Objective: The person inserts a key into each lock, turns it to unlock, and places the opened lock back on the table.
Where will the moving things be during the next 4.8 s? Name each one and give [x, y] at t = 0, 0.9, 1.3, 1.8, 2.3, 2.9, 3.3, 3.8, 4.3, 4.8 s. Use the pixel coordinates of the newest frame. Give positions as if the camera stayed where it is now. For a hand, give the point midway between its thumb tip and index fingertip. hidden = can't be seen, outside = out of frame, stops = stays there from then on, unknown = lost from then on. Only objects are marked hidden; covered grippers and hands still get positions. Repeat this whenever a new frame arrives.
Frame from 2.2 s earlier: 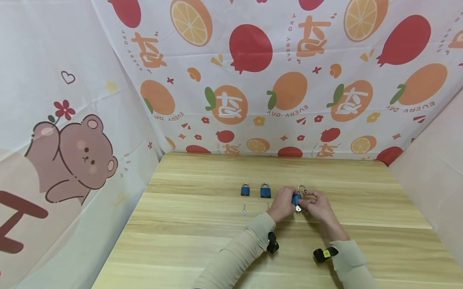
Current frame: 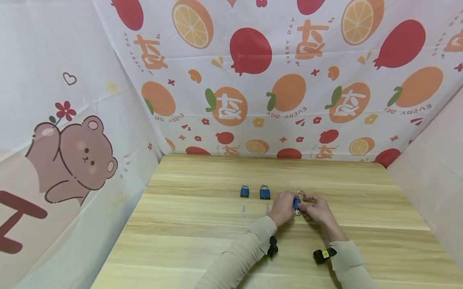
left hand: [284, 205] [285, 206] [285, 207] [284, 206] [283, 205] [274, 198] [267, 197] [258, 199] [254, 207] [255, 212]
right hand: [290, 203] [290, 202] [291, 202] [291, 201] [292, 200] [292, 194] [291, 190] [288, 187] stops

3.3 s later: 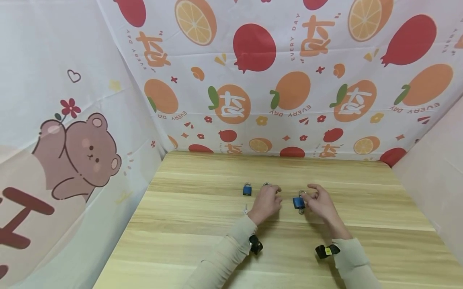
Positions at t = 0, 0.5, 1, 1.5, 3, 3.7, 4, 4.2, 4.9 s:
small silver key: hidden hidden hidden hidden [272, 207] [272, 206] [271, 205] [271, 204] [265, 190]
left hand: [269, 195] [261, 198] [257, 206] [258, 211] [255, 213] [255, 212] [255, 212] [257, 212] [254, 197]

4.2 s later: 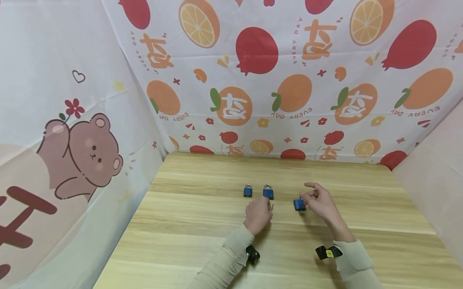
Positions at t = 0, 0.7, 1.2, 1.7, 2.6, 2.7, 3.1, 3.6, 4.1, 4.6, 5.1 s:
small silver key: [272, 206] [266, 192] [267, 186] [266, 181] [273, 177] [272, 176] [274, 177] [276, 178] stops
left hand: [258, 213] [255, 199] [255, 189] [254, 183] [260, 179] [260, 179] [261, 180] [263, 181] [265, 182] stops
right hand: [291, 189] [294, 188] [292, 189] [290, 187] [286, 186] [285, 185] [283, 185] [278, 185] [274, 184] [272, 183] [270, 182]

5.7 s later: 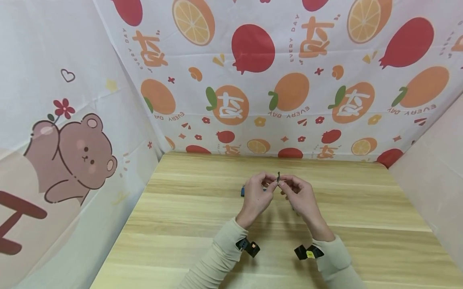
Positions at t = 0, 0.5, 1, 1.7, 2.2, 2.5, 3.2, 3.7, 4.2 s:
small silver key: [279, 178] [279, 178] [279, 179] [280, 180] [283, 180] [285, 179] [289, 179] [291, 180] [295, 181]
left hand: [266, 182] [267, 182] [267, 184] [266, 184] [265, 185] [263, 185] [258, 184] stops
right hand: [267, 181] [267, 181] [268, 182] [269, 183] [273, 181] [275, 181] [279, 181] [281, 181] [284, 183]

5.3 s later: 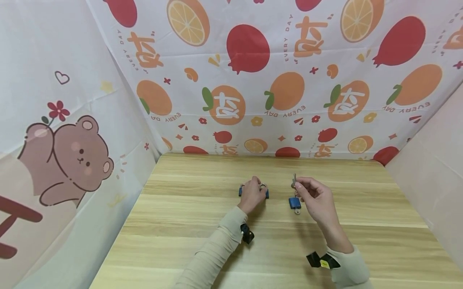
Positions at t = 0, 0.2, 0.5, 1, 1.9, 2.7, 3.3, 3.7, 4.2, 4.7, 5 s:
small silver key: [294, 181] [295, 182] [297, 183] [301, 185] stops
left hand: [251, 186] [251, 186] [251, 188] [251, 192] [252, 194] [252, 196] [254, 193] [255, 192] [256, 194] [256, 189] [256, 184]

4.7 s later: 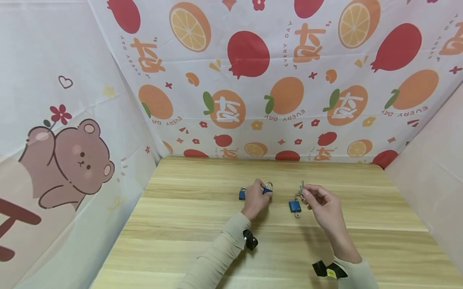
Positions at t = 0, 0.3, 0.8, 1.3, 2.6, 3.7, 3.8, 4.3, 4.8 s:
blue padlock: [267, 190] [268, 187] [268, 182] [270, 177] [274, 171] [276, 173] stops
small silver key: [302, 189] [301, 188] [301, 187] [301, 188] [289, 190] [280, 189] stops
left hand: [257, 191] [256, 187] [258, 180] [258, 173] [261, 166] [262, 169] stops
right hand: [291, 190] [291, 190] [291, 189] [291, 191] [278, 194] [270, 193] stops

